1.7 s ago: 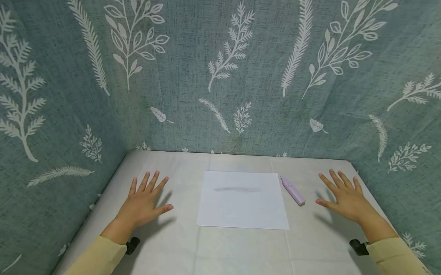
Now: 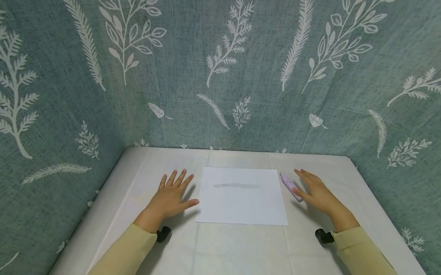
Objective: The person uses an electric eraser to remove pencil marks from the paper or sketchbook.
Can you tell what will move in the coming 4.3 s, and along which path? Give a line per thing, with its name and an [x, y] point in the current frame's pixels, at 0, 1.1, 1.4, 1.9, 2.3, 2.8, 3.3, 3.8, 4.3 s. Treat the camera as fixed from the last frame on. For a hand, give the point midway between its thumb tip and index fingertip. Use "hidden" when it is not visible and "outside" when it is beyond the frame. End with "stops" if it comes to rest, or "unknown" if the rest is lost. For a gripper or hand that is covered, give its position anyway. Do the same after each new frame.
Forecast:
left hand: [190, 187] [204, 193] stops
right hand: [288, 179] [281, 181] stops

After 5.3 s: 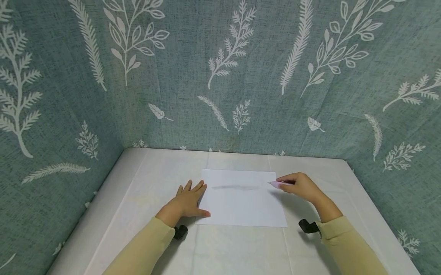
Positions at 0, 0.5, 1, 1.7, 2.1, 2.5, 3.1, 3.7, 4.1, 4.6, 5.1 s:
lilac electric eraser: [280, 184] [275, 187] [272, 188] [271, 188] [271, 188] [270, 187] [269, 188] stops
right hand: [271, 183] [265, 186] [263, 187] [262, 187] [262, 187] [262, 186] stops

